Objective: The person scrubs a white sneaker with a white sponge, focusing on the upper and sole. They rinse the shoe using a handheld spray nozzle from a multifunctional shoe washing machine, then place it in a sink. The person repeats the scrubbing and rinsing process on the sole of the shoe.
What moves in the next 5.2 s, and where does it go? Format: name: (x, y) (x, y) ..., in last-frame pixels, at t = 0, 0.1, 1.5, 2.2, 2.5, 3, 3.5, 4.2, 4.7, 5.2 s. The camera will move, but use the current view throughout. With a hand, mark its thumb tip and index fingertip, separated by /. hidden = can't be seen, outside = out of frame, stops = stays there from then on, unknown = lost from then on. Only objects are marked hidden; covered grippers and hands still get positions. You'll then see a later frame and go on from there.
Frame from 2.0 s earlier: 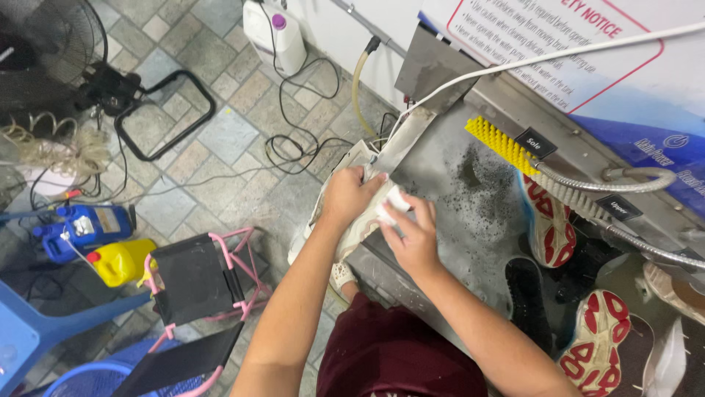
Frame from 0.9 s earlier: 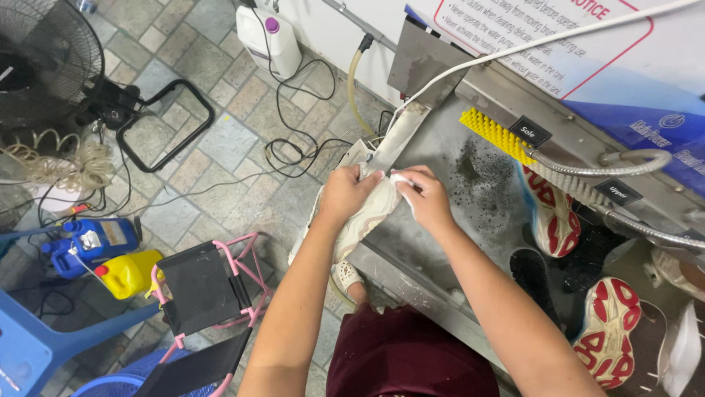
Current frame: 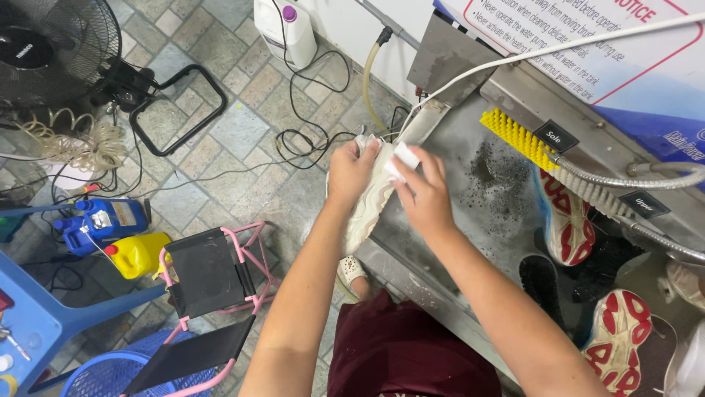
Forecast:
white sneaker: (372, 193) (375, 178) (376, 191) (374, 185) (370, 189) (373, 188) (381, 181) (411, 170) (415, 168) (391, 186)
white sponge: (403, 160) (370, 207) (402, 171) (385, 201) (396, 176) (401, 189) (397, 215) (437, 205) (453, 192) (454, 181)
left hand: (376, 142)/(371, 157) (372, 141)/(359, 163) (378, 142)/(375, 151) (372, 141)/(367, 154) (368, 162)/(352, 152) (354, 248)/(344, 231) (369, 245)/(361, 230) (412, 227)/(406, 198) (428, 222)/(424, 196) (431, 211)/(420, 189)
right hand: (392, 183)/(390, 162) (370, 227)/(362, 207) (397, 188)/(391, 169) (383, 221)/(376, 207) (391, 192)/(386, 177) (395, 203)/(392, 185) (390, 234)/(385, 215) (424, 222)/(428, 202) (442, 206)/(446, 186) (459, 189)/(453, 174)

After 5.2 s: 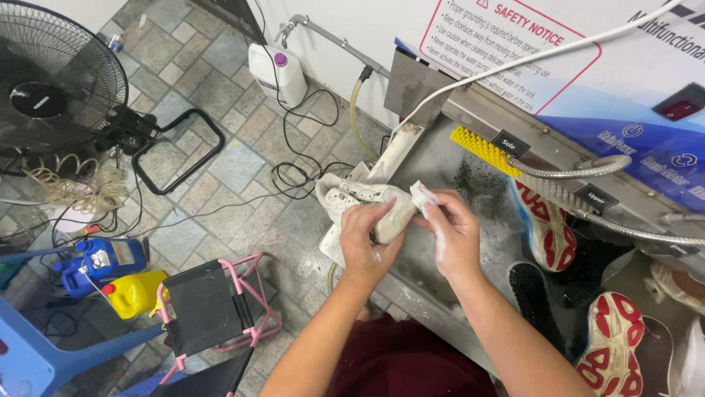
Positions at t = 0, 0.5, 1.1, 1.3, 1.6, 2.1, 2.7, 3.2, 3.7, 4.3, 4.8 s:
white sneaker: (363, 203) (356, 201) (343, 210) (344, 210) (349, 215) (353, 216) (349, 216) (357, 215) (357, 216) (353, 216) (348, 212)
white sponge: (422, 197) (421, 199) (399, 211) (402, 212) (413, 204) (414, 203) (415, 209) (423, 211) (425, 206) (426, 217) (405, 229)
left hand: (402, 226)/(388, 204) (404, 227)/(391, 200) (396, 228)/(378, 198) (393, 227)/(379, 196) (401, 234)/(388, 209) (403, 241)/(395, 218) (405, 237)/(395, 217) (411, 241)/(396, 220) (410, 238)/(401, 222) (396, 240)/(377, 237) (393, 234)/(374, 227)
right hand: (426, 205)/(421, 192) (412, 212)/(415, 194) (395, 225)/(397, 210) (397, 229)/(395, 217) (412, 207)/(414, 200) (414, 206)/(414, 205) (416, 213)/(417, 205) (420, 216)/(422, 208) (428, 211)/(426, 208) (430, 237)/(439, 211) (404, 246)/(414, 230)

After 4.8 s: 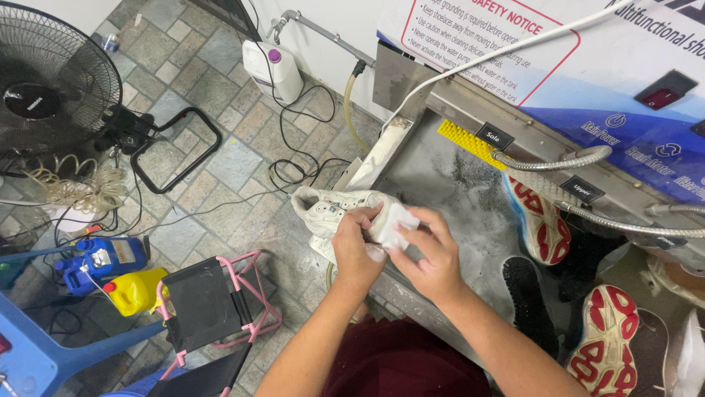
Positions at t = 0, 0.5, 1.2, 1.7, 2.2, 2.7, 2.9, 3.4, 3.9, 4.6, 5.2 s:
white sneaker: (339, 210) (339, 206) (365, 208) (363, 231) (356, 246) (350, 248) (350, 250) (350, 250) (350, 244) (330, 239) (331, 246)
white sponge: (395, 225) (401, 200) (399, 190) (399, 182) (375, 199) (372, 197) (370, 194) (373, 193) (391, 206) (386, 231) (387, 221)
left hand: (385, 230)/(365, 223) (387, 223)/(356, 219) (367, 190)/(340, 171) (387, 225)/(363, 184) (376, 229)/(363, 192) (374, 230)/(364, 188) (374, 231)/(368, 204) (373, 235)/(369, 206) (370, 234)/(370, 199) (368, 239)/(332, 195) (364, 270)/(340, 206)
right hand: (395, 241)/(404, 225) (395, 222)/(407, 215) (406, 194)/(400, 184) (395, 201)/(406, 185) (378, 213)/(384, 201) (372, 211)/(376, 197) (370, 204)/(374, 190) (372, 202)/(377, 191) (389, 217)/(393, 201) (375, 241)/(387, 220) (385, 231)/(394, 208)

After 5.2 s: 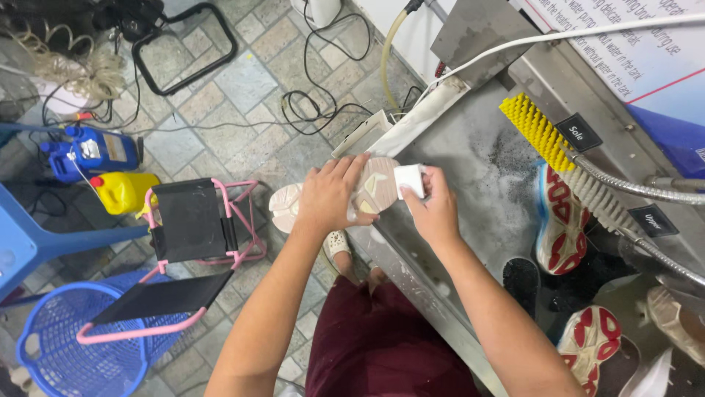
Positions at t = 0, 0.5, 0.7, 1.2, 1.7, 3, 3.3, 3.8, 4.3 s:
white sneaker: (344, 192) (336, 199) (335, 199) (340, 194) (343, 192) (357, 193) (361, 187) (350, 192) (364, 189)
white sponge: (409, 180) (394, 175) (393, 178) (399, 216) (397, 198) (418, 177) (401, 190) (365, 173) (414, 151)
left hand: (372, 225)/(365, 151) (371, 228)/(363, 160) (374, 227)/(363, 159) (373, 224)/(364, 156) (378, 223)/(368, 156) (342, 228)/(337, 171) (349, 222)/(342, 171) stops
right hand: (404, 190)/(420, 167) (391, 181)/(393, 162) (389, 184)/(395, 167) (394, 218)/(399, 201) (392, 202)/(394, 183) (412, 190)/(428, 165) (391, 202)/(406, 184) (356, 186)/(359, 164) (408, 154)/(417, 143)

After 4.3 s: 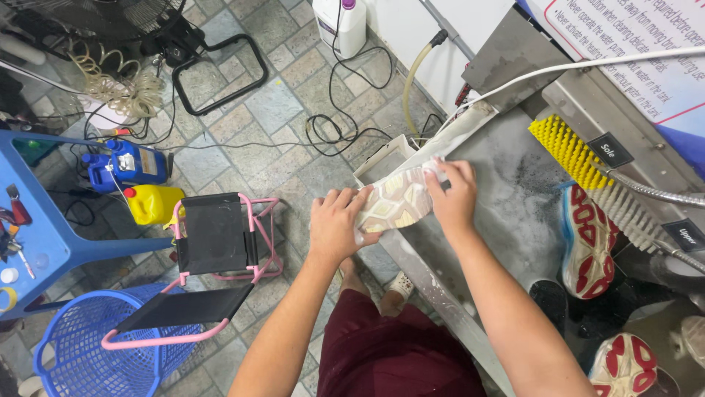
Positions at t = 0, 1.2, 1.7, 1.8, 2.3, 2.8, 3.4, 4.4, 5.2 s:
white sneaker: (388, 205) (379, 204) (388, 206) (392, 206) (395, 205) (396, 210) (357, 165) (401, 173) (402, 167)
white sponge: (434, 170) (417, 193) (454, 175) (450, 176) (421, 205) (466, 204) (450, 202) (419, 176) (392, 177)
left hand: (376, 236)/(371, 187) (376, 239)/(359, 189) (376, 248)/(348, 204) (381, 244)/(350, 203) (378, 250)/(355, 205) (344, 245)/(365, 239) (372, 228)/(371, 221) (391, 216)/(389, 199) (378, 209)/(401, 181)
right hand: (429, 172)/(437, 162) (413, 204)/(415, 185) (453, 181)/(460, 164) (438, 187)/(446, 168) (412, 216)/(418, 196) (466, 199)/(474, 190) (455, 198)/(451, 196) (411, 188)/(424, 171) (393, 188)/(400, 169)

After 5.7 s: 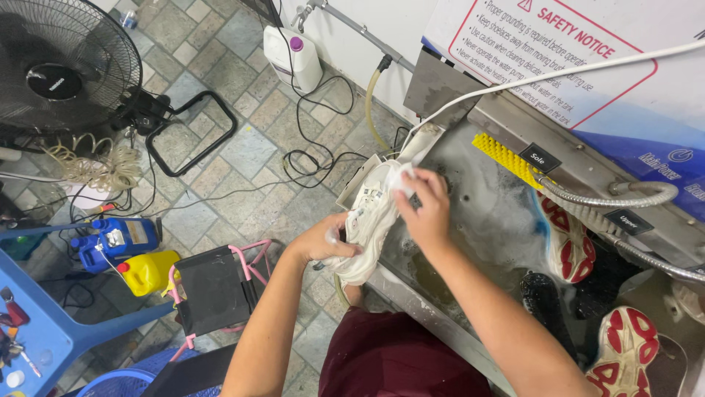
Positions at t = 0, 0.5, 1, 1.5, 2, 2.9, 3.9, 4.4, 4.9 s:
white sneaker: (371, 218) (373, 221) (363, 207) (385, 217) (386, 250) (431, 232) (426, 210) (397, 203) (363, 225)
white sponge: (402, 179) (408, 171) (358, 231) (358, 241) (397, 213) (453, 202) (438, 225) (408, 231) (393, 232)
left hand: (359, 252)/(373, 224) (356, 258)/(360, 237) (327, 226)/(340, 224) (310, 216)/(365, 208) (348, 187)/(384, 177) (427, 212)/(434, 195) (404, 210)/(394, 208) (373, 210)/(361, 205) (333, 241)/(336, 214)
right hand: (397, 193)/(405, 176) (405, 176)/(410, 163) (351, 247)/(356, 228) (375, 256)/(359, 246) (409, 224)/(401, 213) (446, 215)/(450, 192) (433, 241)/(439, 220) (403, 246)/(410, 231) (389, 249)/(395, 231)

